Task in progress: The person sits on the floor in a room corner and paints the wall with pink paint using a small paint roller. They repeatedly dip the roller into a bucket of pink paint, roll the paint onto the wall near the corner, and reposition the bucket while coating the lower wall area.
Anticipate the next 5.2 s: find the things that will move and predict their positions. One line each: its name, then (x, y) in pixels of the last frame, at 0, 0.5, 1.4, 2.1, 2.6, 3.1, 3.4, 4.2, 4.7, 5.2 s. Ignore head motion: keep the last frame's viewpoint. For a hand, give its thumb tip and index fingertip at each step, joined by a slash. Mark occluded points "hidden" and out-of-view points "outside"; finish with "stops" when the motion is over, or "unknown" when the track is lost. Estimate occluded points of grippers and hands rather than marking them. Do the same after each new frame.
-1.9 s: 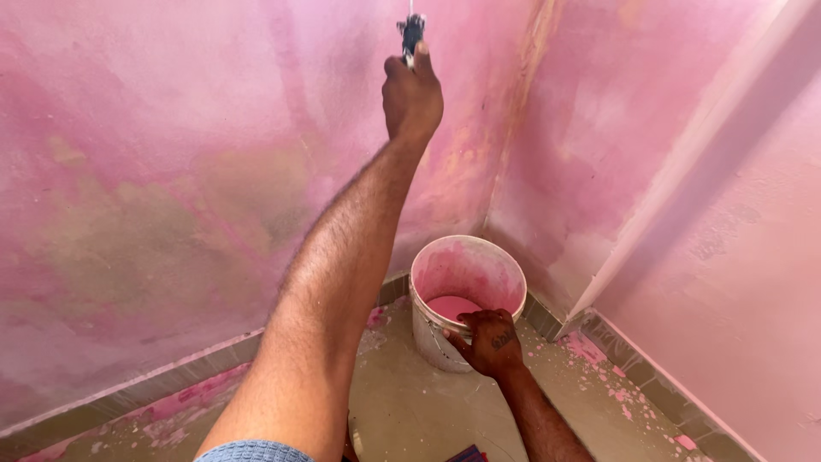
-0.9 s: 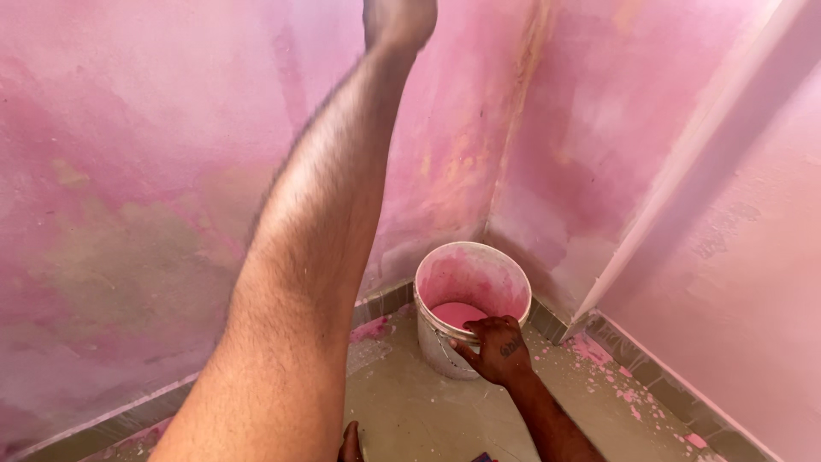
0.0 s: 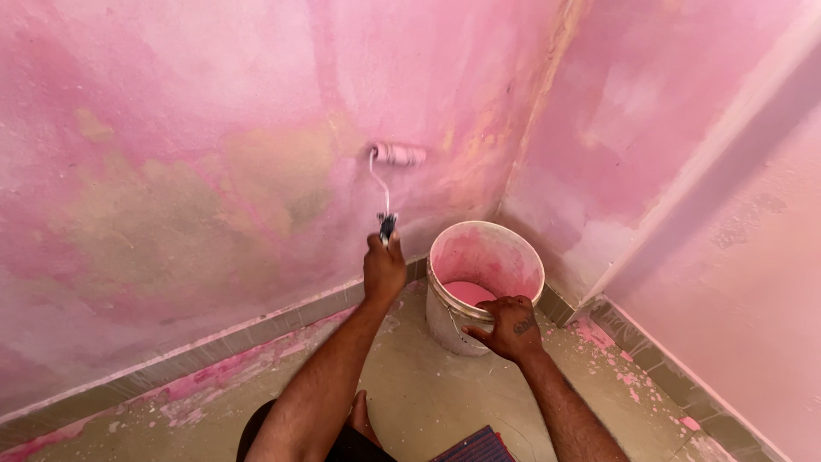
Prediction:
small paint roller with black handle: (386, 195) (367, 220) (371, 236) (415, 172) (443, 132) (445, 149) (431, 181) (436, 206) (505, 60) (579, 25)
white plastic paint bucket: (482, 284) (455, 271) (419, 269) (411, 273) (413, 270) (410, 270) (409, 269) (406, 269) (409, 263) (414, 261)
left hand: (397, 231)/(384, 239) (375, 255)/(366, 262) (381, 270)/(389, 272) (390, 296)/(389, 275) (392, 302)/(387, 276) (388, 303)/(385, 276) (386, 303)/(384, 275) (384, 304)/(382, 274) (383, 302)/(381, 268) (386, 301)/(385, 263)
right hand: (466, 332)/(478, 309) (449, 315)/(464, 314) (367, 298)/(375, 268) (411, 224)/(423, 206) (438, 185)/(447, 176) (439, 196)/(442, 200) (427, 224)/(434, 230) (437, 245)/(447, 240) (500, 94)/(513, 94) (592, 64)/(602, 16)

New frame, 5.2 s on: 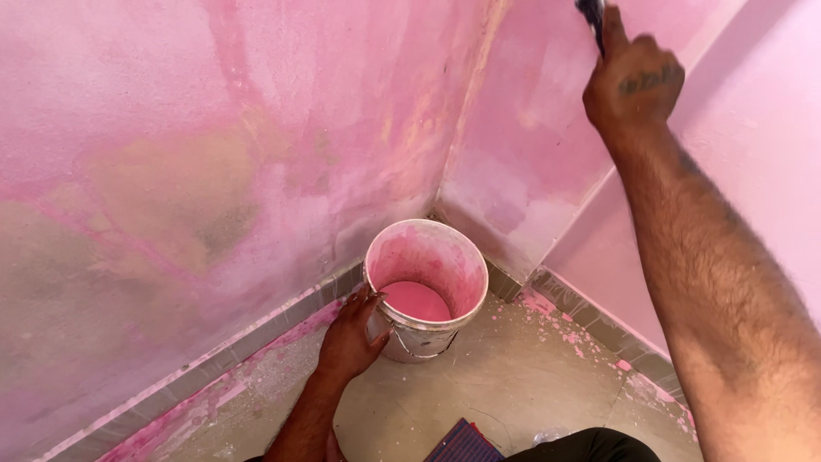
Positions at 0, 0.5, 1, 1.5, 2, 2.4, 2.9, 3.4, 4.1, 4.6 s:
small paint roller with black handle: (591, 13) (644, 62) (587, 34) (552, 27) (632, 90) (674, 152) (516, 114) (518, 155) (600, 224) (493, 191)
right hand: (606, 56)/(618, 3) (680, 130)/(689, 88) (632, 92)/(623, 46) (579, 63)/(575, 16) (676, 147)/(675, 104) (741, 205)/(725, 170) (554, 147)/(542, 121) (544, 193)/(541, 165) (640, 279)/(635, 245) (523, 226)/(512, 200)

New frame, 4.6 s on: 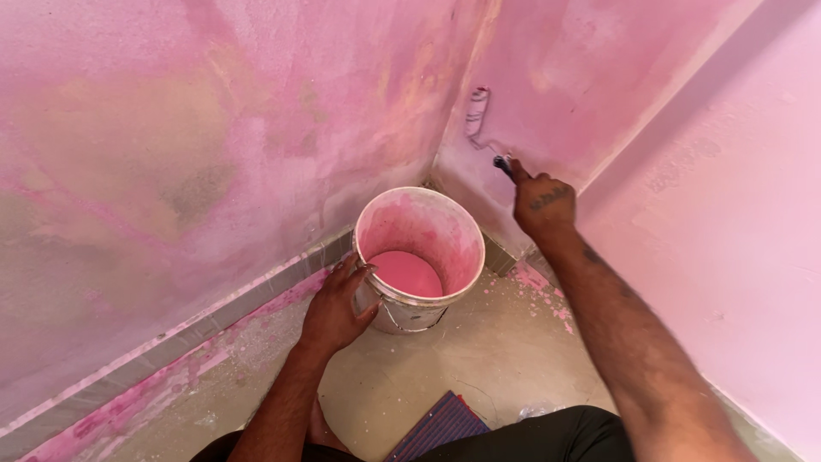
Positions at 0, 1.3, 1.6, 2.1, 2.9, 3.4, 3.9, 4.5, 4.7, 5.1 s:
small paint roller with black handle: (494, 148) (533, 218) (516, 197) (592, 240) (540, 204) (592, 234) (497, 176) (498, 179) (537, 206) (595, 245)
white plastic paint bucket: (417, 257) (419, 259) (418, 262) (432, 269) (445, 267) (448, 274) (443, 272) (439, 269) (441, 272) (442, 278)
left hand: (379, 308)/(370, 265) (379, 311)/(372, 268) (379, 313)/(370, 270) (393, 322)/(387, 274) (405, 320)/(403, 279) (408, 332)/(406, 283) (401, 327)/(403, 284) (398, 325)/(399, 284) (397, 329)/(399, 288) (398, 333)/(401, 290)
right hand: (524, 186)/(514, 159) (551, 257)/(565, 266) (534, 229)/(553, 236) (627, 278)/(645, 280) (569, 238)/(584, 243) (627, 274)/(644, 273) (517, 205)/(537, 208) (522, 212)/(540, 215) (567, 241)/(583, 242) (631, 289)/(647, 290)

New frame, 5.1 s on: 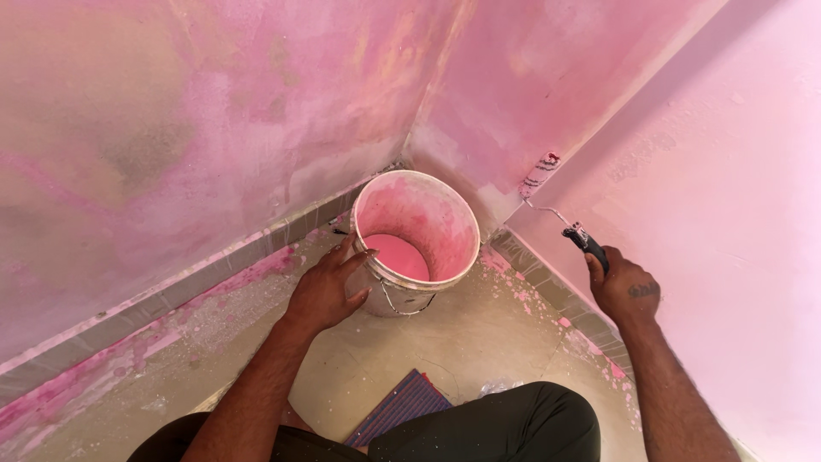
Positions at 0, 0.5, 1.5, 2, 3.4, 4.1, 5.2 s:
small paint roller with black handle: (558, 214) (542, 207) (473, 190) (435, 230) (422, 288) (413, 268) (401, 281)
white plastic paint bucket: (413, 240) (413, 240) (419, 236) (426, 225) (423, 292) (423, 292) (420, 284)
left hand: (368, 294)/(372, 251) (368, 296)/(371, 252) (371, 294)/(373, 248) (388, 256)/(379, 247) (361, 302)/(345, 282) (362, 311)/(350, 283) (359, 307)/(343, 283)
right hand: (588, 255)/(601, 257) (565, 246)/(577, 252) (495, 237)/(497, 248) (471, 265)/(478, 253) (461, 328)/(469, 303) (435, 297)/(426, 286) (416, 315)/(416, 300)

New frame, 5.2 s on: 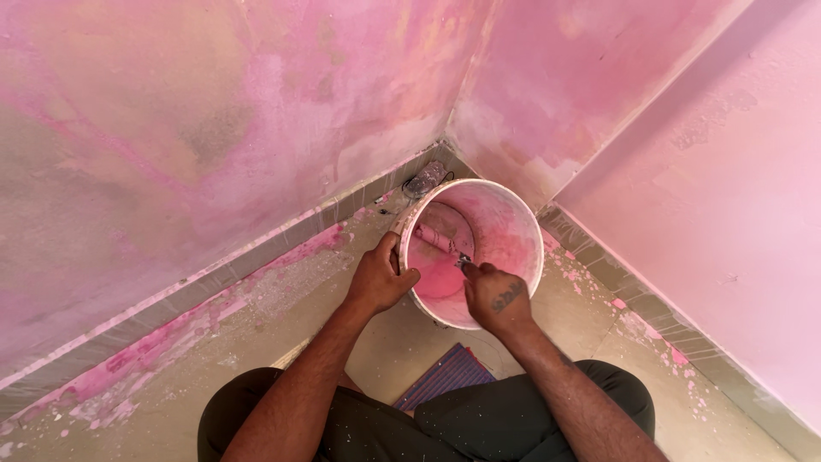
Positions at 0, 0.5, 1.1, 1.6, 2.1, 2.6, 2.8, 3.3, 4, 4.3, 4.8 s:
small paint roller with black handle: (453, 252) (461, 259) (455, 248) (449, 250) (450, 262) (473, 279) (473, 288) (474, 288) (466, 271) (464, 251) (450, 226)
white plastic paint bucket: (471, 254) (473, 262) (474, 268) (472, 256) (468, 253) (481, 278) (483, 287) (485, 288) (473, 263) (467, 254) (454, 241)
left hand: (413, 275)/(399, 253) (416, 280)/(406, 253) (414, 275)/(405, 250) (411, 271)/(399, 250) (409, 274)/(395, 251) (422, 286)/(413, 259) (422, 288)/(419, 264) (428, 288)/(423, 264) (422, 274)/(415, 255) (413, 261)/(403, 244) (399, 254)/(389, 238)
right hand: (467, 283)/(468, 270) (488, 294)/(487, 281) (483, 281)/(478, 256) (472, 282)/(472, 259) (481, 289)/(477, 269) (504, 291)/(500, 279) (501, 296)/(504, 295) (488, 294)/(486, 295) (480, 291)/(478, 282) (478, 274)/(478, 265) (461, 261)/(464, 243)

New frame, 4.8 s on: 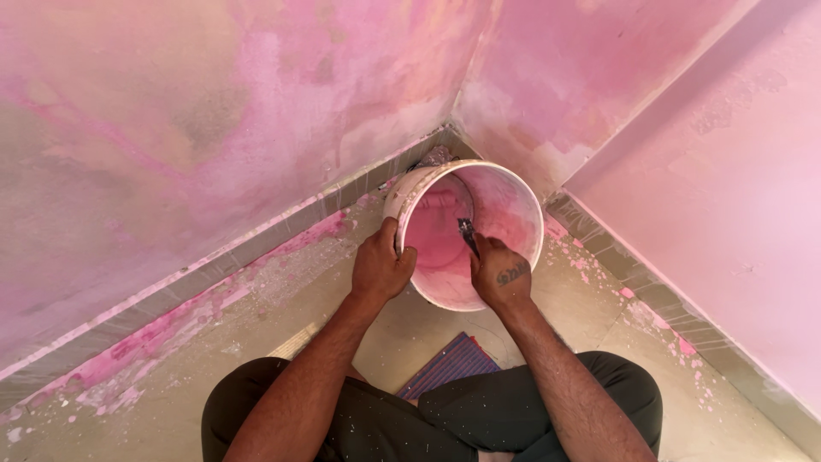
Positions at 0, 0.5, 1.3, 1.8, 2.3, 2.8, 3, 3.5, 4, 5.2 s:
small paint roller with black handle: (460, 218) (451, 225) (444, 209) (437, 204) (434, 199) (421, 197) (413, 189) (441, 177) (442, 179) (438, 206)
white plastic paint bucket: (466, 235) (458, 226) (453, 220) (450, 210) (447, 202) (433, 191) (434, 194) (443, 209) (436, 203) (453, 214)
left hand: (408, 249)/(398, 231) (401, 244)/(388, 224) (398, 239)/(384, 225) (394, 231)/(381, 216) (400, 227)/(381, 216) (386, 221)/(357, 180) (387, 226)/(350, 180) (395, 230)/(372, 178) (383, 227)/(359, 179) (393, 232)/(373, 190)
right hand: (472, 254)/(475, 236) (468, 253)/(466, 238) (456, 246)/(458, 223) (452, 238)/(450, 218) (452, 227)/(453, 208) (448, 225)/(451, 217) (437, 214)/(437, 208) (463, 208)/(463, 195) (477, 221)/(474, 201) (472, 243)/(467, 222)

